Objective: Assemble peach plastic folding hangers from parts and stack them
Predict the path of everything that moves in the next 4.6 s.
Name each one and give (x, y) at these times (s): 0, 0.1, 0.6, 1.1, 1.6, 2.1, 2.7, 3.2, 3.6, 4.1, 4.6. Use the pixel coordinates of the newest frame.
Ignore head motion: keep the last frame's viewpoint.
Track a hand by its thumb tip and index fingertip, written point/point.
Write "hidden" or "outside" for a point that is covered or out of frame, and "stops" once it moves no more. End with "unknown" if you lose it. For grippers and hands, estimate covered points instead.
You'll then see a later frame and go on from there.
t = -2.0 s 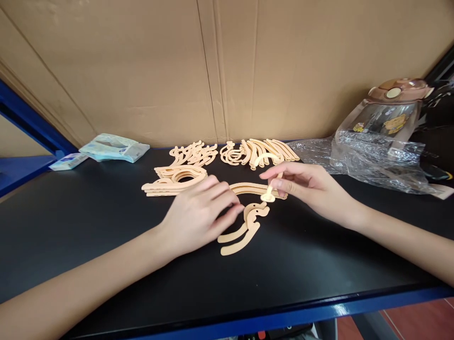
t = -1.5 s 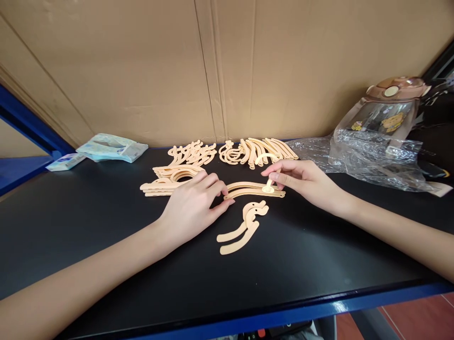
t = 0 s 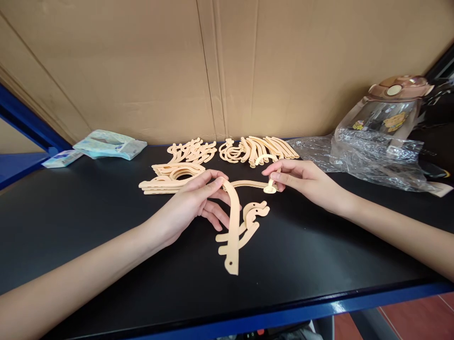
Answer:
peach plastic hanger hook: (275, 167) (275, 167) (276, 169) (275, 169) (273, 173) (270, 175) (262, 183) (267, 179) (276, 181) (273, 177) (271, 180)
long curved peach hanger arm: (235, 222) (227, 225) (199, 222) (229, 203) stops
left hand: (227, 176)/(227, 183) (227, 178)/(228, 184) (231, 182)/(236, 188) (225, 207)/(224, 216) (244, 211)/(242, 214) (248, 215)/(244, 216) (254, 221)/(249, 220) (252, 216)/(249, 211) (251, 216)/(250, 211) (249, 211)/(252, 210) (248, 212)/(252, 212)
right hand: (268, 175)/(263, 177) (268, 176)/(262, 177) (268, 177)/(263, 179) (268, 177)/(262, 179) (266, 191)/(257, 182) (267, 198)/(256, 188) (261, 204)/(246, 189) (262, 200)/(248, 188) (260, 200)/(251, 192) (266, 194)/(251, 183) (264, 198)/(248, 188)

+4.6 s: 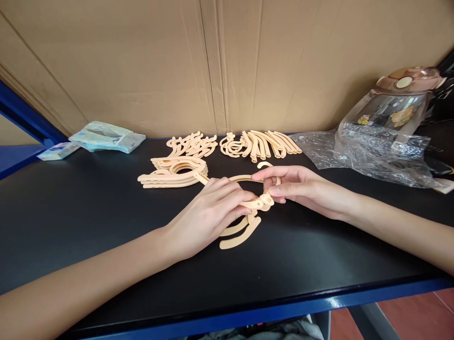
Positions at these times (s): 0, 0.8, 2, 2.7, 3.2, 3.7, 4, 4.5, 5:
peach plastic hanger hook: (275, 174) (274, 173) (278, 174) (281, 174) (282, 176) (245, 151) (220, 154) (222, 159) (236, 163)
long curved peach hanger arm: (228, 198) (227, 198) (226, 199) (225, 198) (223, 197) (224, 192) (194, 228) (202, 224) (207, 225)
long curved peach hanger arm: (248, 178) (248, 178) (248, 178) (248, 178) (248, 178) (248, 178) (252, 178) (265, 173) (265, 186)
left hand: (249, 207)/(254, 207) (248, 206)/(251, 204) (248, 208)/(256, 204) (247, 205)/(252, 195) (245, 201)/(251, 194) (239, 191)/(236, 182) (234, 192)/(223, 182) (234, 175)/(236, 182) (237, 182)/(251, 182)
right hand: (267, 193)/(250, 182) (269, 188)/(253, 177) (262, 193)/(260, 189) (263, 195)/(263, 196) (260, 197)/(260, 201) (270, 185)/(259, 166) (266, 182)/(260, 180) (279, 172)/(279, 185) (265, 186)/(275, 190)

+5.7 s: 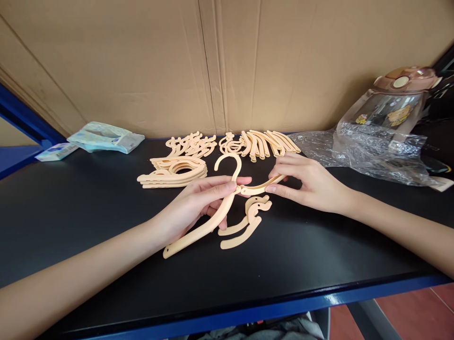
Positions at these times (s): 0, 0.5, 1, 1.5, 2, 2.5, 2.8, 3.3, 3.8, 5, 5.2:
long curved peach hanger arm: (266, 186) (267, 187) (267, 190) (265, 195) (265, 197) (265, 195) (266, 196) (266, 195) (270, 182) (264, 174) (244, 164)
left hand: (239, 183)/(253, 181) (242, 188)/(255, 186) (246, 193)/(254, 190) (245, 194)/(251, 193) (244, 192)/(250, 190) (244, 189)/(249, 190) (245, 191)/(247, 203) (246, 191)/(251, 199) (247, 192)/(254, 196) (248, 191)/(250, 204) (249, 194)/(246, 209)
right hand: (266, 189)/(272, 188) (266, 191)/(271, 189) (265, 195)/(273, 193) (263, 196)/(273, 197) (262, 195)/(276, 200) (264, 194)/(276, 201) (263, 195)/(279, 202) (265, 192)/(277, 199) (271, 176)/(274, 162) (267, 206)/(253, 183) (265, 211)/(248, 178)

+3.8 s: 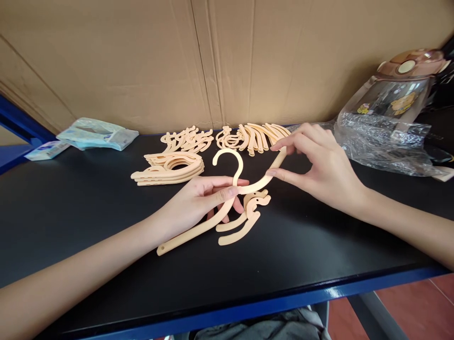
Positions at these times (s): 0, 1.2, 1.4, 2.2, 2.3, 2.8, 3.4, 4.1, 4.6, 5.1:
peach plastic hanger hook: (237, 156) (236, 159) (234, 159) (255, 142) (263, 141) (255, 161) (254, 173) stops
long curved peach hanger arm: (203, 227) (202, 227) (201, 227) (249, 198) (264, 189) (259, 185) (262, 188) (255, 189) stops
long curved peach hanger arm: (267, 177) (261, 168) (239, 158) (259, 135) (265, 130) (256, 154) (256, 166) stops
small notched peach hanger extension: (241, 218) (241, 218) (241, 218) (241, 218) (241, 218) (241, 218) (241, 218) (241, 218) (241, 228) (240, 216)
small notched peach hanger extension: (248, 224) (248, 224) (248, 224) (248, 224) (248, 224) (248, 224) (248, 224) (248, 224) (255, 233) (255, 230)
left hand: (244, 187)/(251, 191) (245, 187)/(247, 200) (246, 189)/(243, 204) (250, 209)/(255, 195) (249, 198)/(251, 194) (232, 184)/(237, 180) (235, 191)/(239, 187) (245, 209)/(254, 204) (249, 221)/(254, 210) (233, 205)/(253, 205)
right hand: (269, 170)/(272, 155) (265, 201)/(250, 178) (263, 206)/(244, 173) (270, 167)/(270, 163) (276, 156)/(280, 156) (272, 165)/(268, 155) (270, 170)/(264, 161) (266, 215)/(267, 200) (265, 211)/(270, 209) (264, 209)/(265, 209)

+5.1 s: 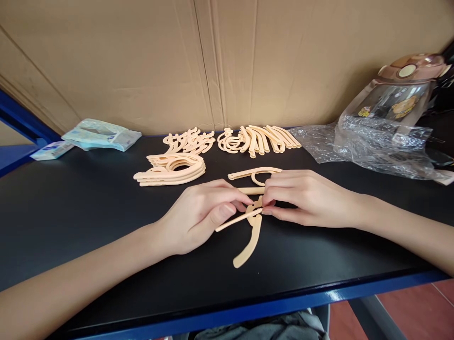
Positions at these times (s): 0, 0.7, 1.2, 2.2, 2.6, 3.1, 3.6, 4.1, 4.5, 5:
long curved peach hanger arm: (255, 191) (255, 191) (261, 190) (262, 192) (262, 191) (262, 192) (261, 196) stops
small notched peach hanger extension: (241, 217) (251, 211) (234, 190) (222, 193) (221, 189) (222, 194) (227, 199) (226, 202) (226, 204) (208, 199)
left hand: (235, 206)/(254, 207) (256, 220)/(255, 198) (232, 193)/(224, 205) (222, 193)/(213, 207) (220, 191)/(211, 204) (240, 198)/(215, 205) (240, 204)/(219, 211) (240, 204)/(219, 208) (240, 205)/(221, 209) (229, 205)/(223, 212)
right hand: (265, 211)/(266, 211) (258, 202)/(269, 214) (264, 183)/(265, 183) (267, 199)/(259, 194) (269, 199)/(260, 193) (269, 200)/(259, 193) (270, 205)/(258, 197) (270, 206)/(259, 197) (269, 205)/(258, 198) (268, 209)/(260, 197)

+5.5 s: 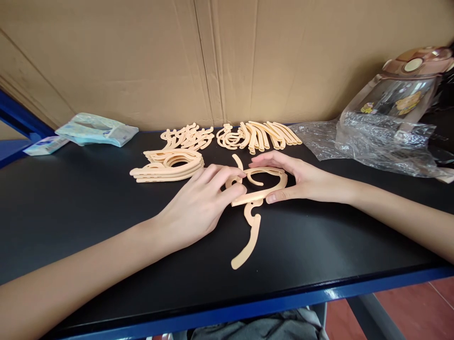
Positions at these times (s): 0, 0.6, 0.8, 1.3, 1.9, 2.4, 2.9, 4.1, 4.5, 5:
peach plastic hanger hook: (250, 177) (252, 181) (252, 181) (252, 185) (248, 181) (245, 177) (245, 184) (239, 189) (241, 194) (241, 202)
long curved peach hanger arm: (261, 195) (261, 198) (261, 198) (259, 199) (260, 195) (253, 189) (230, 190) (229, 170) (229, 176) (227, 185)
long curved peach hanger arm: (255, 170) (257, 170) (257, 170) (254, 173) (250, 175) (247, 171) (258, 196) (212, 260) (214, 262) (217, 268)
small notched peach hanger extension: (239, 176) (246, 178) (246, 178) (255, 183) (252, 191) (237, 183) (240, 183) (244, 169) (244, 177) (244, 185)
small notched peach hanger extension: (255, 230) (255, 230) (255, 230) (255, 230) (255, 230) (255, 230) (255, 230) (218, 206) (249, 205) (281, 202)
left hand: (220, 193)/(238, 197) (243, 206)/(250, 194) (242, 208)/(250, 192) (240, 207)/(255, 194) (236, 203)/(255, 193) (225, 185)/(236, 183) (243, 199)/(242, 174) (230, 174)/(232, 168) (232, 179)/(234, 176) (230, 187)/(237, 186)
right hand: (267, 203)/(251, 165) (266, 206)/(249, 163) (266, 208)/(249, 162) (265, 207)/(248, 163) (262, 205)/(250, 180) (262, 185)/(253, 175) (262, 195)/(252, 188) (260, 210)/(237, 207) (265, 192)/(256, 188) (270, 179)/(263, 188)

